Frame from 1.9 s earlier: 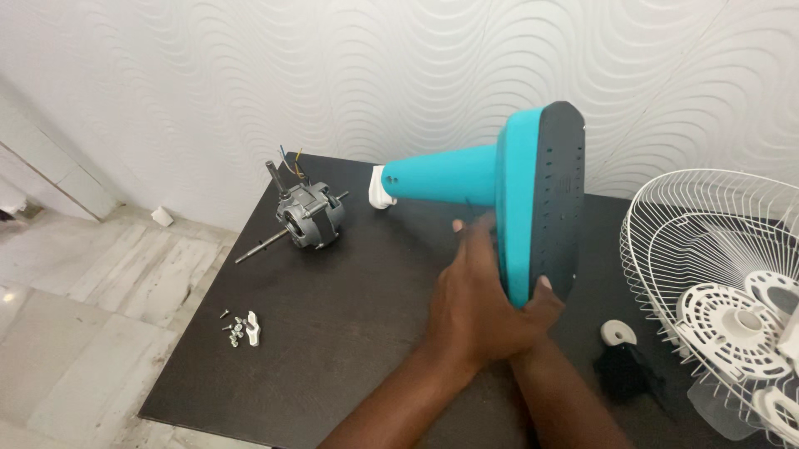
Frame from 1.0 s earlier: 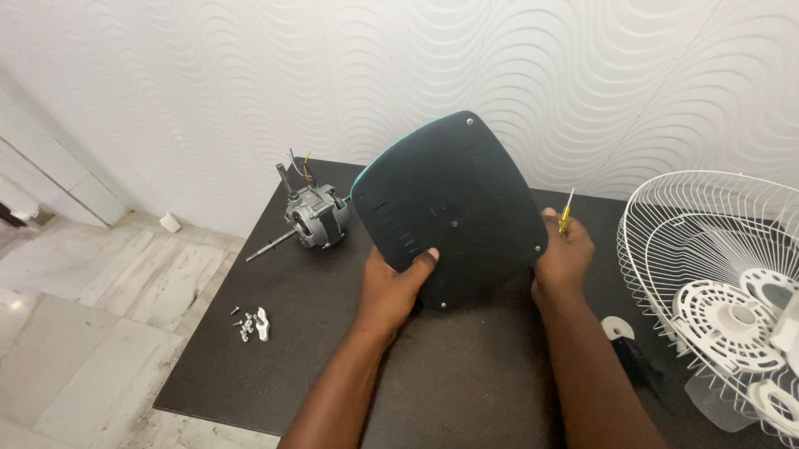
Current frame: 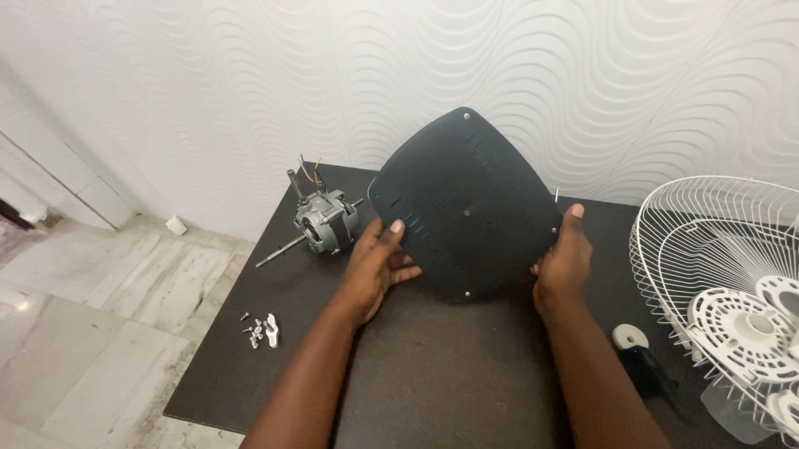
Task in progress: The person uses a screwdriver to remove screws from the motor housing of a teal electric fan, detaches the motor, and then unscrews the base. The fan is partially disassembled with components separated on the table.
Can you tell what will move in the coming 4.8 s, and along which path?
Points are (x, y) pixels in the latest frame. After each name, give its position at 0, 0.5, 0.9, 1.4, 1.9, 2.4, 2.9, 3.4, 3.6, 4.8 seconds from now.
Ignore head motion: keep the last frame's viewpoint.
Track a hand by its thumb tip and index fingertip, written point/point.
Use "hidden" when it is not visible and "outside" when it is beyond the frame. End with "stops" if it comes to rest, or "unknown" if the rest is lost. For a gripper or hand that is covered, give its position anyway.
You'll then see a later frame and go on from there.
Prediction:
teal fan base with black bottom plate: (464, 205) (465, 204) (458, 212) (449, 211) (452, 212) (454, 213) (454, 214) (452, 211) (454, 211) (450, 218)
yellow-handled screwdriver: (557, 197) hidden hidden hidden (533, 277) (529, 285) (532, 292) (524, 279) (527, 284) (533, 294)
small silver screw: (467, 294) (489, 284) (503, 274) (503, 261) (508, 263) (508, 263) (510, 262) (506, 260) (509, 261) (508, 268)
small silver screw: (554, 229) (553, 201) (544, 183) (533, 169) (557, 187) stops
left hand: (398, 225)/(404, 216) (410, 235)/(380, 199) (409, 230)/(388, 218) (416, 234)/(386, 217) (421, 234)/(387, 197) (424, 239)/(388, 202) (425, 239)/(393, 201) stops
right hand: (581, 205)/(541, 220) (557, 205)/(542, 208) (540, 209)/(532, 213) (534, 232)/(512, 222) (536, 296)/(543, 287) (537, 302)/(539, 294) (531, 293)/(539, 292) (534, 285)/(538, 281) (524, 290)/(532, 270) (530, 293)/(541, 271)

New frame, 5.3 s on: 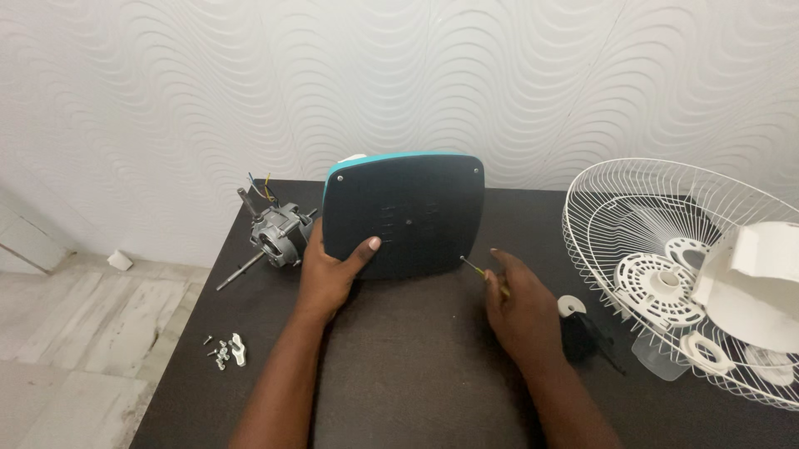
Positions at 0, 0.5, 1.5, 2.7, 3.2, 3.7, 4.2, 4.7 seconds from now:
teal fan base with black bottom plate: (403, 216) (403, 216) (405, 219) (417, 228) stops
small silver screw: (462, 258) (462, 257) (435, 324) stops
right hand: (488, 276)/(497, 252) (488, 284)/(500, 255) (491, 286)/(502, 287) (470, 283)/(481, 284) (468, 283)/(482, 281) stops

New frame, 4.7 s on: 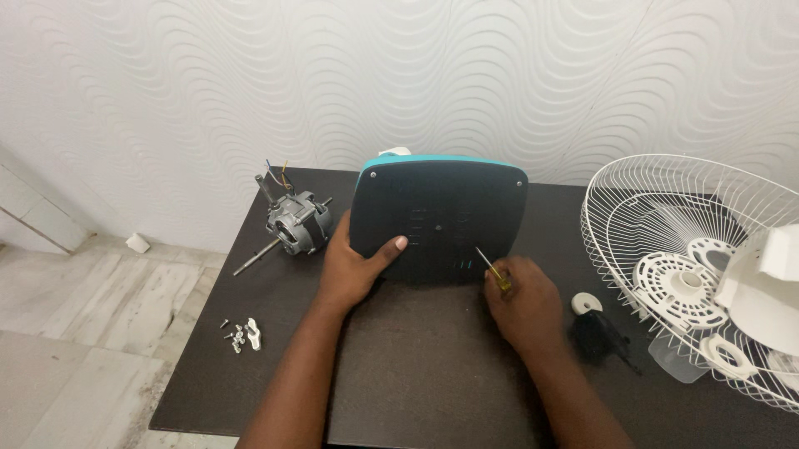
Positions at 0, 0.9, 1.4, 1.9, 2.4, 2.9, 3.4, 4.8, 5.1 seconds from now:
yellow-handled screwdriver: (494, 271) (467, 293) (459, 302) (464, 302) (465, 290) (552, 221) (549, 209) (539, 198) (535, 200)
right hand: (489, 276)/(498, 271) (458, 302)/(457, 298) (447, 324)/(450, 306) (450, 319)/(454, 306) (479, 300)/(471, 292) (555, 227)/(564, 220) (549, 211)/(562, 202) (539, 219)/(542, 205) (535, 208)/(561, 223)

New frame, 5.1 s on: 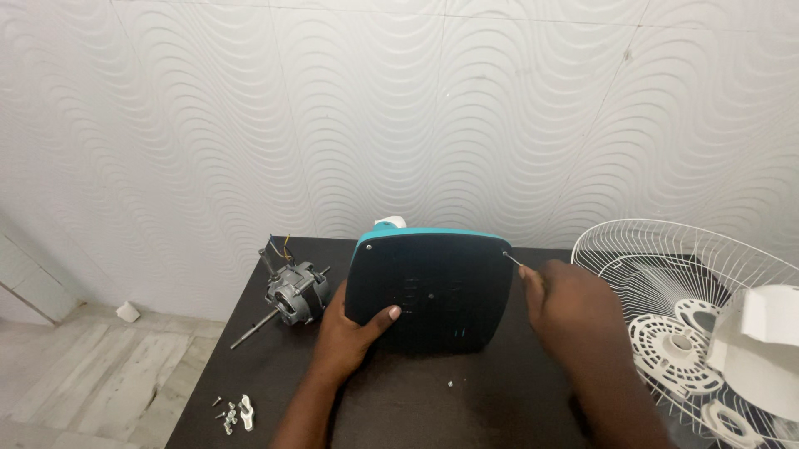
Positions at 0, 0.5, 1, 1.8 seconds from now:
right hand: (521, 274)/(546, 288) (518, 276)/(532, 267) (525, 277)/(529, 270) (534, 279)/(530, 263)

